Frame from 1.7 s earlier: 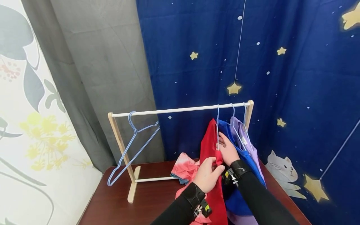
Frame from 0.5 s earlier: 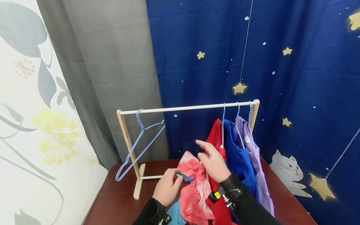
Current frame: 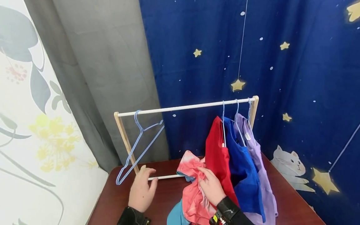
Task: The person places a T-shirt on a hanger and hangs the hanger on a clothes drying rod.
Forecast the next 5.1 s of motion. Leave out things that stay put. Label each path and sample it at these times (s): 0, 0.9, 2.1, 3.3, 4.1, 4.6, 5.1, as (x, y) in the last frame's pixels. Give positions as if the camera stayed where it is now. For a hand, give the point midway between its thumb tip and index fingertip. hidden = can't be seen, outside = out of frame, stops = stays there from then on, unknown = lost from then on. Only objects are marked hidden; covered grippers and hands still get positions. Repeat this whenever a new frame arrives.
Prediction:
light blue wire hanger: (141, 141) (141, 140) (142, 138) (168, 161) (170, 167) (177, 172) (180, 177)
left hand: (158, 174) (127, 160) (139, 162) (162, 187) (164, 192) (168, 198) (170, 202)
right hand: (202, 173) (205, 178) (204, 182) (192, 173) (195, 165) (206, 164) (213, 153)

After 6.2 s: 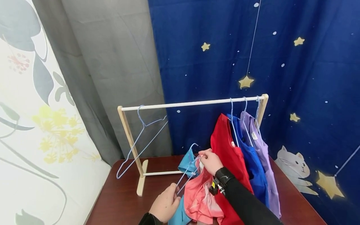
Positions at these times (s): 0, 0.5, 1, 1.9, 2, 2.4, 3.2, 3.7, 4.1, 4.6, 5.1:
light blue wire hanger: (193, 169) (192, 168) (192, 168) (201, 172) (202, 170) (203, 165) (204, 166) (202, 168) (201, 168) (202, 167) (200, 165)
left hand: (182, 196) (186, 192) (191, 192) (195, 192) (193, 196) (182, 199) (176, 193) (188, 185) (194, 181) (190, 186) (184, 186)
right hand: (203, 155) (196, 160) (197, 163) (203, 160) (204, 158) (209, 152) (207, 156) (204, 160) (202, 160) (203, 159) (210, 157)

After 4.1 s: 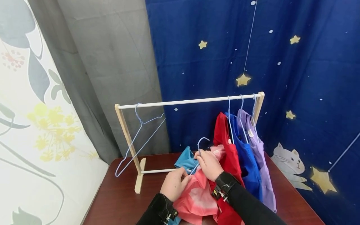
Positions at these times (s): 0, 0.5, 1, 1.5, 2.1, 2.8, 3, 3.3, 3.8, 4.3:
pink tie-dye T-shirt: (197, 194) (197, 193) (196, 191) (194, 190) (193, 188) (205, 198) (205, 169) (209, 180) (212, 158) (210, 159)
light blue wire hanger: (198, 165) (199, 164) (197, 162) (192, 159) (191, 156) (205, 144) (210, 133) (213, 126) (215, 127) (212, 128)
left hand: (191, 178) (187, 183) (182, 183) (174, 183) (176, 181) (207, 174) (211, 164) (216, 152) (219, 150) (214, 153)
right hand: (199, 157) (201, 157) (207, 154) (214, 149) (214, 144) (208, 125) (210, 117) (213, 111) (213, 114) (215, 118)

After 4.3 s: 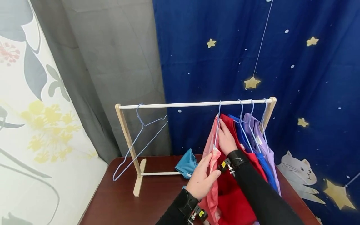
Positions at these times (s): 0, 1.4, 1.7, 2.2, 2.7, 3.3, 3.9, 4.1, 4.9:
teal T-shirt: (187, 167) (187, 167) (187, 167) (187, 167) (187, 167) (187, 167) (187, 167) (187, 167) (186, 195)
light blue wire hanger: (142, 136) (142, 136) (143, 137) (148, 137) (143, 135) (149, 147) (163, 163) (164, 164) (167, 168)
left hand: (219, 161) (141, 160) (133, 158) (139, 164) (136, 168) (139, 183) (151, 197) (152, 199) (155, 202)
right hand: (222, 122) (196, 168) (200, 178) (201, 183) (201, 187) (201, 194) (192, 179) (186, 173) (192, 166)

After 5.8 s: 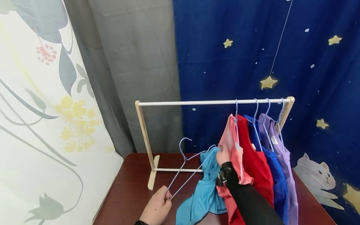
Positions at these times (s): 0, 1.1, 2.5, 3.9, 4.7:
light blue wire hanger: (188, 167) (191, 170) (198, 166) (204, 172) (207, 167)
left hand: (171, 200) (174, 204) (185, 195) (201, 198) (192, 190)
right hand: (222, 149) (220, 147) (214, 149) (205, 159) (211, 147)

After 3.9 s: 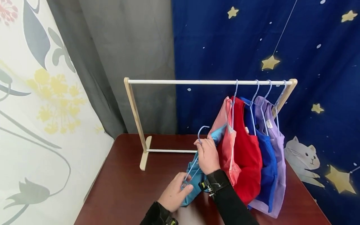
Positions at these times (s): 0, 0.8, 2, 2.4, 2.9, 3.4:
teal T-shirt: (195, 175) (192, 173) (190, 168) (191, 167) (189, 166) (186, 166)
light blue wire hanger: (198, 156) (201, 151) (196, 142) (199, 142) (197, 139) (189, 137)
left hand: (194, 180) (185, 172) (186, 156) (182, 156) (173, 161) (165, 161)
right hand: (199, 143) (206, 131) (199, 124) (203, 125) (209, 128) (224, 125)

